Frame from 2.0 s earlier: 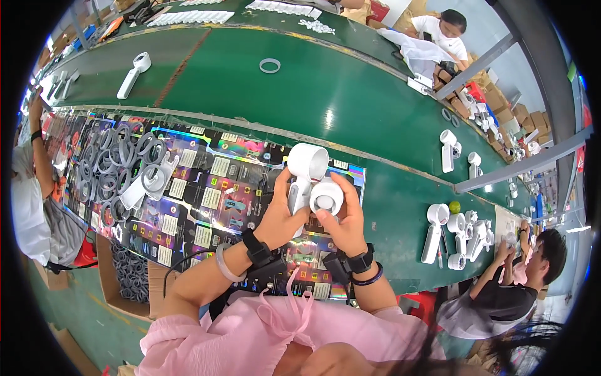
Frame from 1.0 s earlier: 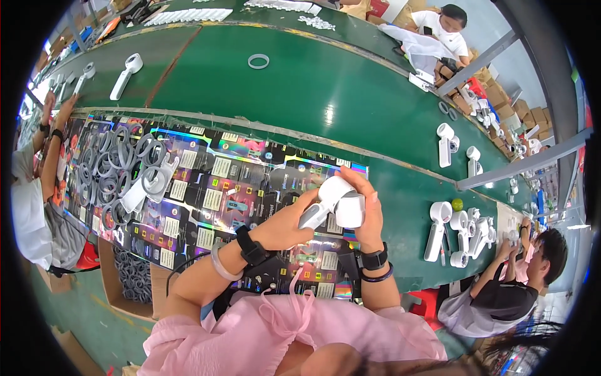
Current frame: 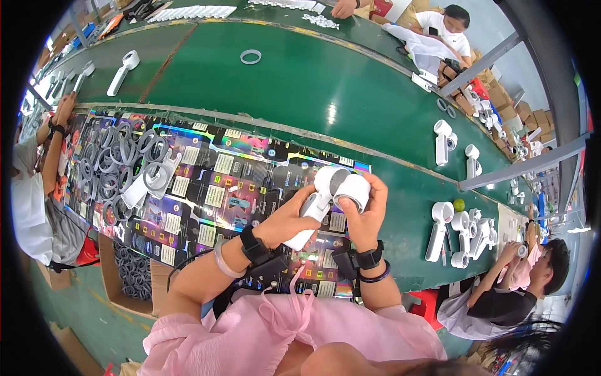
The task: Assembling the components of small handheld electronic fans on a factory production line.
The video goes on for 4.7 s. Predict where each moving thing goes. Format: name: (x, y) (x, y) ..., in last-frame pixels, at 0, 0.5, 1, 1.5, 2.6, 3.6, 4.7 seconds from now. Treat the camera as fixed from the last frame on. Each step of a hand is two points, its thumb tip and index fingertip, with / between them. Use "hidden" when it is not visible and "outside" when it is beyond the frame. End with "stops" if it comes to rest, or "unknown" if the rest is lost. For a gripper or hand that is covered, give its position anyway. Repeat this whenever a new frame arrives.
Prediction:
left hand: (318, 224)/(320, 186) (321, 232)/(327, 192) (318, 231)/(326, 195) (320, 232)/(327, 196) (311, 231)/(313, 186) (313, 236)/(316, 195) (316, 236)/(319, 195)
right hand: (340, 199)/(365, 175) (354, 197)/(356, 172) (352, 193)/(351, 172) (354, 191)/(349, 176) (364, 197)/(357, 175) (368, 194)/(359, 193) (368, 191)/(357, 194)

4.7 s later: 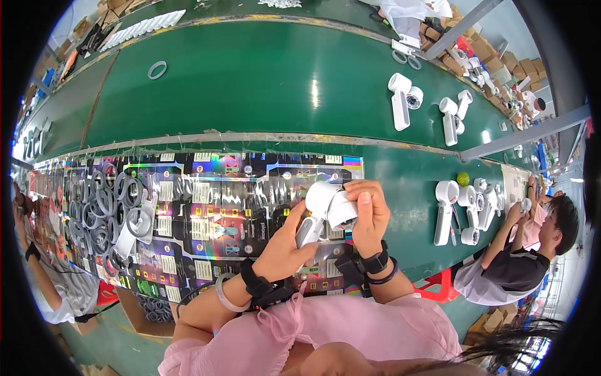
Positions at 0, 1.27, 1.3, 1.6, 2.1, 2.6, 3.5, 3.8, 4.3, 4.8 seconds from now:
white cylindrical fan motor module: (342, 211) (346, 215) (347, 215) (347, 215) (346, 214) (351, 218) (332, 199) (313, 186) (317, 191) (328, 195)
left hand: (313, 247)/(310, 201) (312, 252)/(308, 204) (312, 253)/(308, 204) (312, 251)/(310, 203) (313, 254)/(306, 203) (312, 256)/(311, 202) (317, 241)/(321, 219) (299, 221)/(312, 232) (294, 222)/(318, 227) (323, 243)/(310, 206)
right hand: (362, 194)/(350, 198) (365, 195)/(354, 200) (365, 194)/(354, 200) (370, 192)/(351, 193) (364, 191)/(349, 198) (375, 192)/(333, 177) (383, 176)/(340, 179) (370, 182)/(331, 182) (363, 183)/(332, 184) (334, 203)/(323, 176)

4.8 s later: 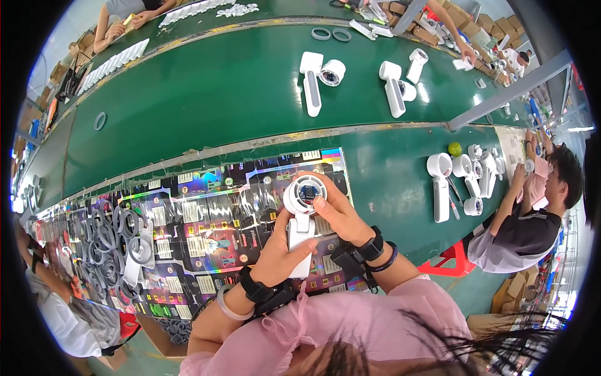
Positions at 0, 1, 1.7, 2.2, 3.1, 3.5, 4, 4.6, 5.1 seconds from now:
white cylindrical fan motor module: (309, 193) (298, 188) (293, 187) (293, 185) (323, 194) (328, 195) (324, 195) (330, 198) (329, 199)
left hand: (314, 242)/(297, 206) (303, 234)/(302, 214) (300, 230)/(301, 218) (301, 230)/(301, 215) (314, 248)/(297, 199) (314, 250)/(297, 199) (309, 244)/(289, 194) (309, 247)/(295, 197) (310, 246)/(295, 198)
right hand: (314, 200)/(303, 175) (328, 182)/(304, 175) (322, 185)/(304, 178) (315, 185)/(302, 177) (348, 176)/(310, 172) (352, 171)/(309, 173) (336, 193)/(316, 168) (348, 175)/(319, 174) (346, 176)/(318, 174)

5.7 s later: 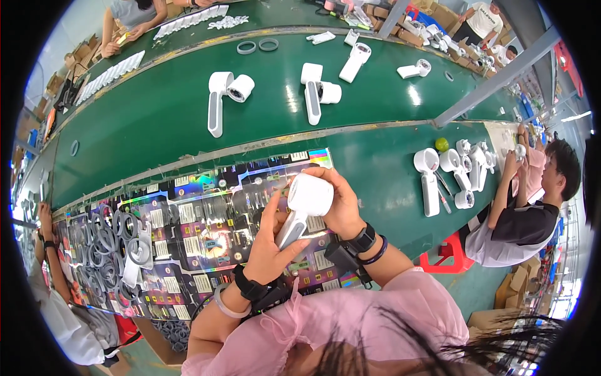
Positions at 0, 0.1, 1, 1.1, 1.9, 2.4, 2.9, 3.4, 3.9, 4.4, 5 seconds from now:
white handheld fan housing: (300, 214) (302, 218) (286, 224) (288, 225) (254, 226) (90, 148) (110, 130) (106, 142) (89, 147) (78, 160) (78, 160)
white cylindrical fan motor module: (320, 197) (324, 201) (284, 187) (285, 188) (251, 172) (88, 129) (114, 120) (109, 122) hidden hidden hidden
left hand: (304, 239)/(278, 193) (303, 241)/(290, 198) (274, 215)/(295, 222) (278, 217)/(297, 225) (253, 221)/(262, 204) (103, 146)/(104, 152) (122, 140)/(112, 145) (115, 154)/(105, 159) (124, 146)/(112, 150) (85, 157)/(83, 164) (83, 158)/(75, 164)
right hand: (334, 168)/(304, 171) (332, 168)/(304, 174) (297, 196)/(296, 169) (291, 204)/(295, 170) (330, 167)/(313, 169) (309, 180)/(298, 191) (310, 187)/(304, 194) (311, 181)/(307, 185) (322, 171)/(318, 176) (342, 162)/(341, 170) (348, 163)/(348, 172)

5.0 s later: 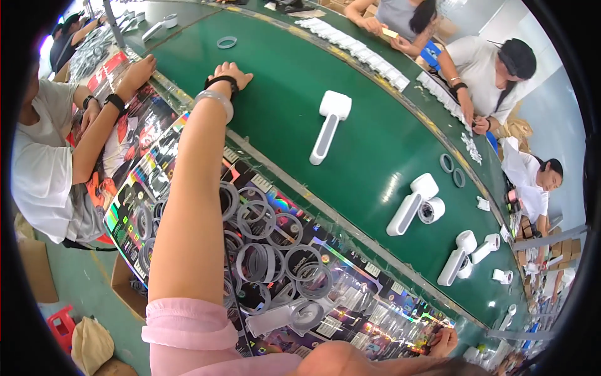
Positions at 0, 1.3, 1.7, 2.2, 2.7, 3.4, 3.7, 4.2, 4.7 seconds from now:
white handheld fan housing: (411, 204) (411, 204) (399, 194) (425, 333) (420, 344) (419, 354) (413, 364) (409, 373) (354, 179)
white cylindrical fan motor module: (431, 210) (431, 210) (431, 210) (414, 316) (423, 334) (421, 336) (423, 341) (423, 356) (359, 145)
left hand: (251, 76)/(232, 66) (351, 147)/(333, 126) (394, 208)/(386, 190) (415, 348)/(427, 318) (401, 359)/(421, 329) (404, 366)/(422, 336) (410, 371)/(418, 344) outside/(418, 357) (355, 171)/(342, 160)
right hand: (448, 328)/(442, 333) (443, 324)/(436, 327) (439, 323)/(434, 324) (436, 341)/(452, 325) (447, 344)/(448, 326) (447, 329)/(442, 324) (432, 341)/(432, 334) (426, 351)/(426, 342) (420, 248)/(446, 220)

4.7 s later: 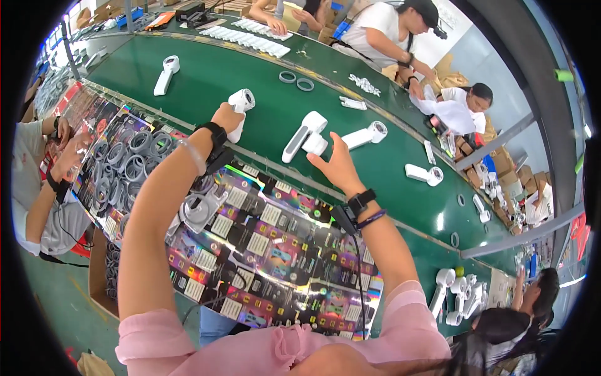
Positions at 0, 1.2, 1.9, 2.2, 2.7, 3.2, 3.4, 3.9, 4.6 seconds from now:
white handheld fan housing: (238, 115) (223, 97) stops
white cylindrical fan motor module: (246, 98) (238, 86) stops
white handheld fan housing: (302, 135) (345, 216) (341, 242) (343, 256) (324, 212) (247, 119) (240, 116) stops
white cylindrical fan motor module: (316, 145) (359, 233) (365, 241) (359, 245) (353, 201) (266, 103) (254, 98) stops
small white plastic cover plate: (353, 103) (353, 103) (353, 103) (353, 103) (353, 103) (353, 103) (353, 103) (340, 83) (349, 88)
left hand: (243, 114)/(236, 111) (344, 243)/(343, 211) (335, 266)/(335, 221) (340, 275)/(344, 236) (319, 223)/(317, 208) (240, 122)/(225, 115) (270, 78)/(262, 73) (314, 89)/(312, 87) (326, 94)/(334, 86)
right hand: (310, 157)/(333, 133) (362, 227)/(358, 213) (373, 221)/(358, 212) (366, 215)/(343, 225) (383, 193)/(356, 194) (358, 204)/(351, 205) (353, 200)/(346, 202) (359, 209)/(354, 209) (359, 211)/(353, 211)

